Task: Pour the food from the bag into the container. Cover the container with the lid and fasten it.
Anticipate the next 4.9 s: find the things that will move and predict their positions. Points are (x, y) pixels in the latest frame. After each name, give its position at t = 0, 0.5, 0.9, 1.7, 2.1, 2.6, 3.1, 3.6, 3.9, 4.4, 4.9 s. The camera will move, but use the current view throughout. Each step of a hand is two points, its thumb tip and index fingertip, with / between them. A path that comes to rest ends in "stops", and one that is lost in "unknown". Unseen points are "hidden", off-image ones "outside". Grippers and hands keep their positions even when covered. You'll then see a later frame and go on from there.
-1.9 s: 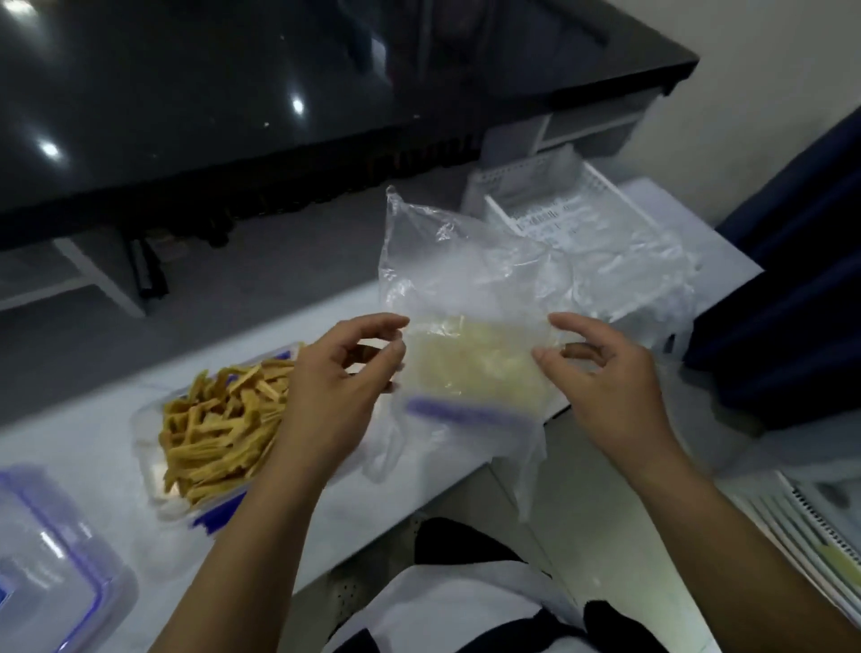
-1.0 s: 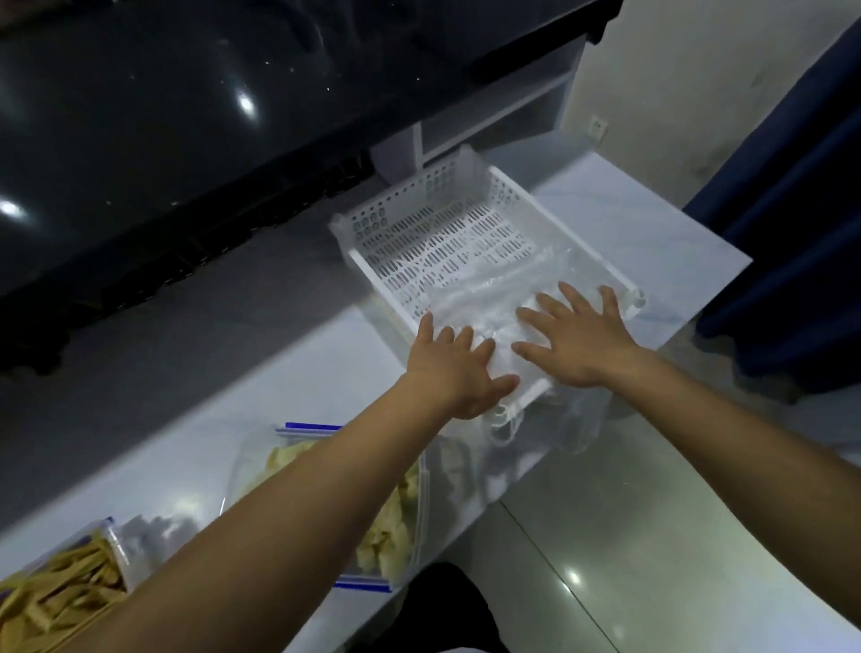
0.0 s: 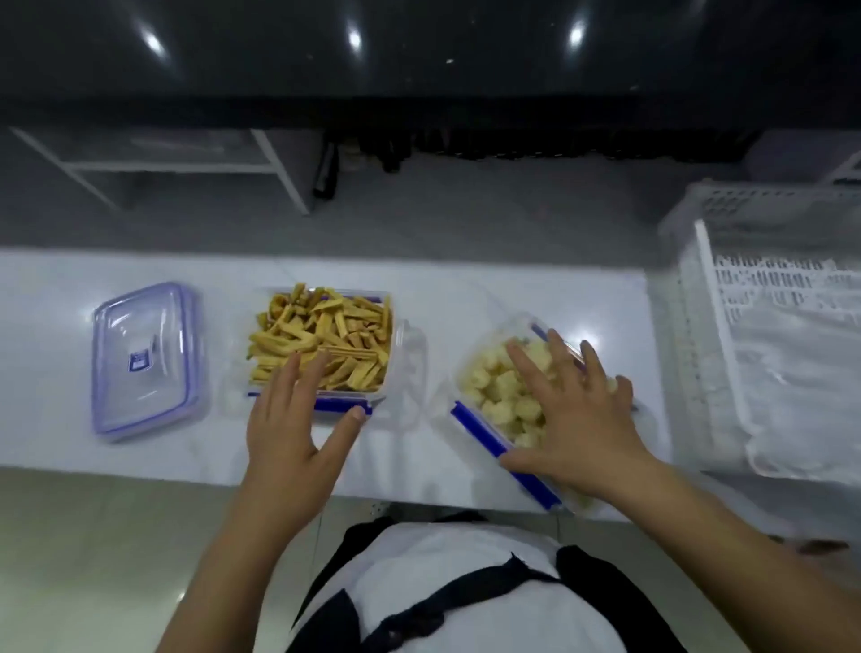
blue-latched container of pale cubes: (531, 411) (501, 363) (478, 356) (478, 356) (478, 356) (478, 356) (478, 356) (497, 353) (521, 376) stops
clear lid with blue rim: (145, 357) (145, 357) (145, 357) (137, 358) (114, 314) (304, 218) (597, 294) (587, 461) (583, 455) (590, 441) (565, 419)
left hand: (363, 401)/(331, 347) (321, 428)/(279, 370) (149, 406)/(111, 380) (70, 378)/(75, 370) (42, 357)/outside (225, 321)/(188, 245) (458, 332)/(487, 262) (452, 277)/(475, 280) (458, 300)/(504, 305) (469, 323)/(506, 307) (471, 323)/(497, 306)
right hand: (495, 455)/(517, 339) (437, 365)/(485, 279) (133, 380)/(149, 273) (125, 304)/(133, 324) (86, 288)/(172, 275) (213, 218)/(343, 168) (524, 282)/(668, 206) (518, 489)/(600, 386) (511, 482)/(582, 387) (512, 467)/(598, 367) (499, 448)/(564, 355)

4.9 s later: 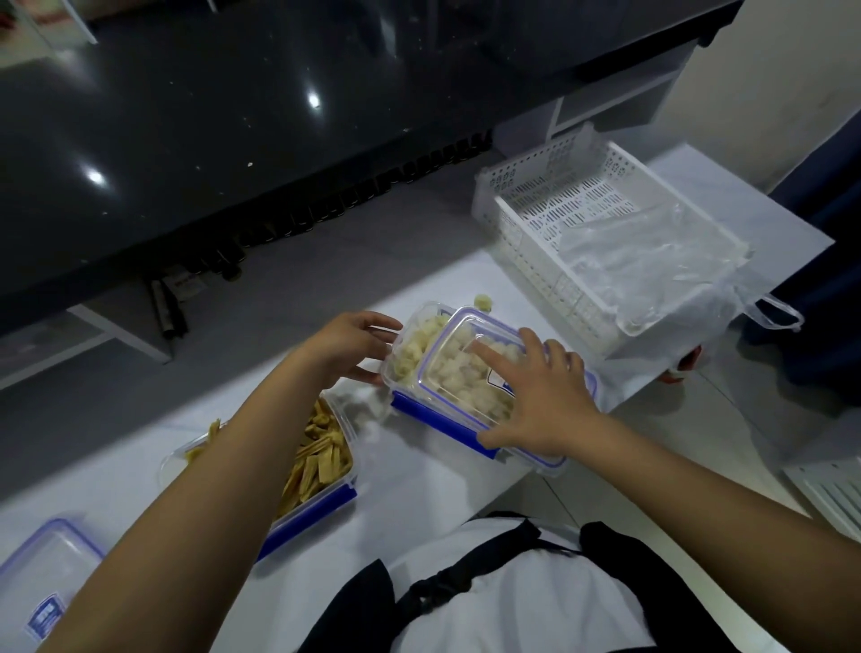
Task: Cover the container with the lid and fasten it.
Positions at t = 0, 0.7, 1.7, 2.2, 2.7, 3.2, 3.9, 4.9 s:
blue-latched container of pale cubes: (455, 377) (464, 380) (464, 380) (464, 380) (458, 383) (475, 404) (480, 404) (469, 336)
clear lid with blue rim: (506, 385) (603, 415) (621, 434) (561, 403) (470, 370) (476, 390) (479, 399) (468, 329)
left hand: (392, 360)/(403, 334) (502, 304)/(482, 294) (509, 314)/(509, 292) (403, 306)/(415, 299) (391, 361)/(368, 342) (442, 403)/(396, 381) (446, 423)/(419, 382) (439, 345)/(422, 305)
right hand: (478, 439)/(476, 338) (564, 454)/(604, 354) (575, 459)/(627, 370) (527, 457)/(557, 344) (443, 423)/(441, 328) (484, 395)/(487, 348) (520, 402)/(525, 363) (500, 318)/(482, 298)

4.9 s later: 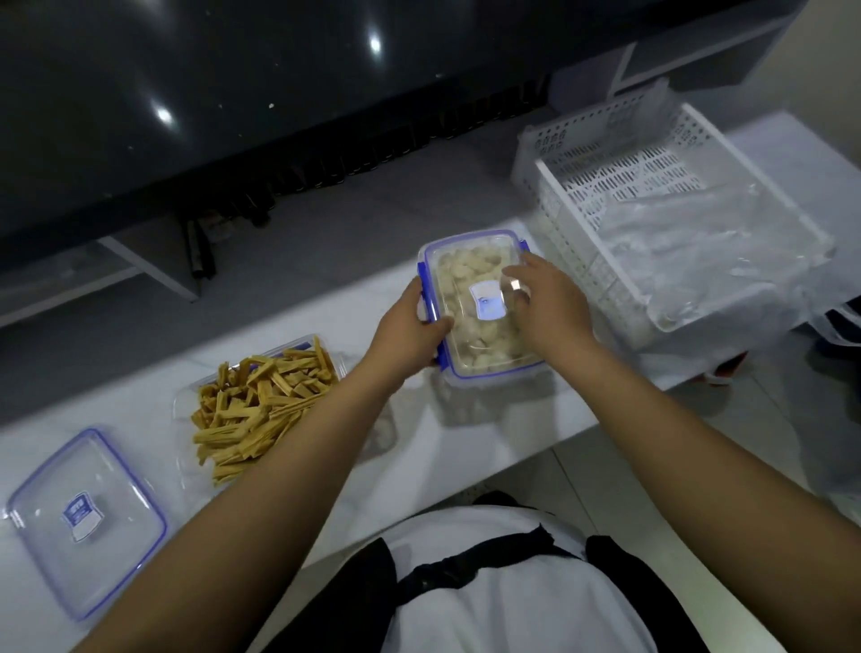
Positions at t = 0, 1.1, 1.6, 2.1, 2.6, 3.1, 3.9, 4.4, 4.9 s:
blue-latched container of pale cubes: (484, 310) (485, 291) stops
blue-latched container of yellow sticks: (262, 408) (262, 408) (262, 408) (262, 408) (262, 408) (260, 418) (330, 409) stops
clear lid with blue rim: (486, 303) (499, 276) stops
clear lid with blue rim: (85, 520) (85, 520) (85, 520) (90, 530) (10, 520) (297, 386) (376, 416) (399, 425) (357, 404)
left hand: (448, 316)/(437, 272) (188, 567)/(99, 565) (71, 594)/outside (30, 582)/outside outside (182, 471)/(171, 435) (250, 424)/(255, 384) stops
right hand: (519, 295)/(503, 271) (284, 454)/(258, 410) (88, 565)/(53, 524) (18, 520)/(65, 461) outside/(18, 442) (220, 454)/(240, 304) (340, 489)/(305, 383) (359, 492)/(332, 380) (314, 473)/(288, 367)

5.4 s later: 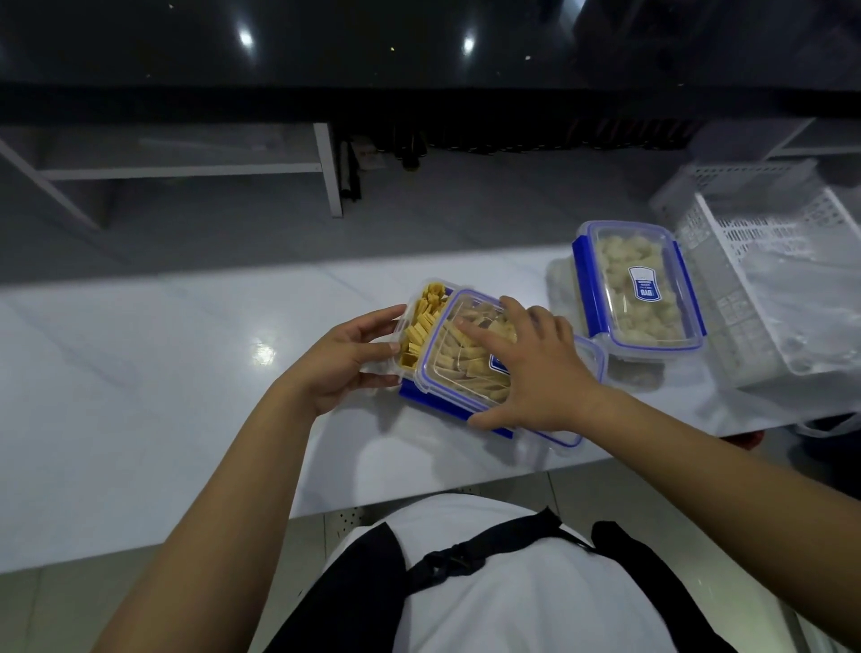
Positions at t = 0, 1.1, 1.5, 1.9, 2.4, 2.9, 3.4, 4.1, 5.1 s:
clear lid with blue rim: (509, 365) (507, 348) (594, 409) (601, 408) (621, 429) (647, 427) (626, 421) (618, 409) (513, 363)
right hand: (466, 418)/(461, 317) (466, 401)/(459, 300) (545, 462)/(538, 355) (554, 460)/(553, 350) (572, 478)/(573, 369) (597, 481)/(587, 372) (578, 471)/(574, 364) (567, 456)/(563, 348) (473, 412)/(464, 316)

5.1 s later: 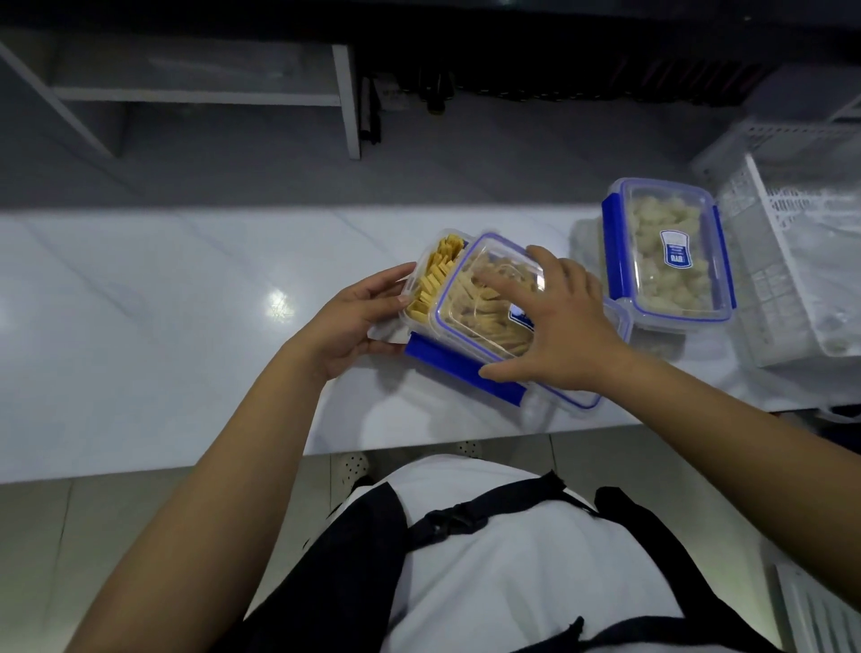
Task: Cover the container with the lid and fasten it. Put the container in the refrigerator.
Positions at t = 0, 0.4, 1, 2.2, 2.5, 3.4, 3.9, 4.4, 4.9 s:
blue-latched container of yellow sticks: (478, 312) (485, 307) (478, 322) (466, 323) (467, 325) (452, 315) (440, 316) (472, 322) (796, 483)
clear lid with blue rim: (529, 319) (492, 300) (480, 310) (464, 315) (463, 316) (451, 306) (440, 308) (475, 313) (820, 483)
left hand: (409, 298)/(418, 271) (398, 306)/(407, 289) (407, 289)/(402, 272) (470, 322)/(417, 256) (507, 335)/(467, 279) (495, 330)/(479, 274) (406, 316)/(381, 267) (426, 342)/(426, 306) (745, 487)/(754, 427)
right hand: (482, 366)/(481, 268) (448, 350)/(443, 259) (446, 298)/(463, 248) (485, 284)/(488, 236) (515, 241)/(498, 256) (484, 279)/(492, 268) (520, 297)/(512, 302) (556, 329)/(538, 333) outside

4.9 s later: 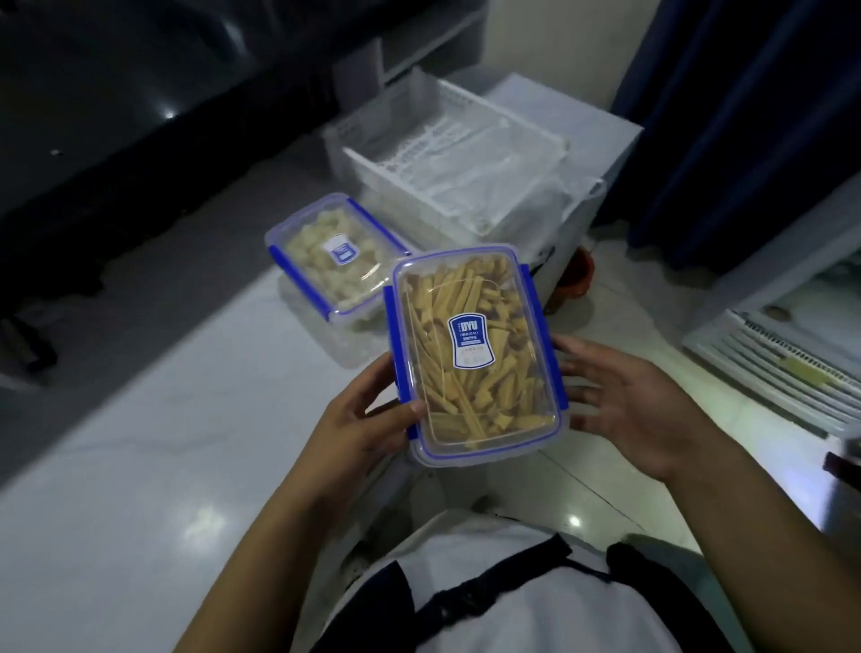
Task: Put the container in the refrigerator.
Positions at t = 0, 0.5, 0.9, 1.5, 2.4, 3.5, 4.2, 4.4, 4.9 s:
blue-latched container of yellow sticks: (474, 355) (733, 294) (857, 227) outside outside outside outside outside outside
clear lid with blue rim: (472, 347) (734, 288) (860, 225) outside outside outside outside outside outside
glass refrigerator door: (814, 303) (814, 303) (814, 303) (814, 303) outside outside outside outside outside
left hand: (431, 396)/(420, 344) (676, 302)/(680, 261) (802, 209)/(810, 194) outside outside outside outside outside outside
right hand: (574, 345)/(539, 346) (805, 313)/(779, 310) outside outside outside outside outside outside outside

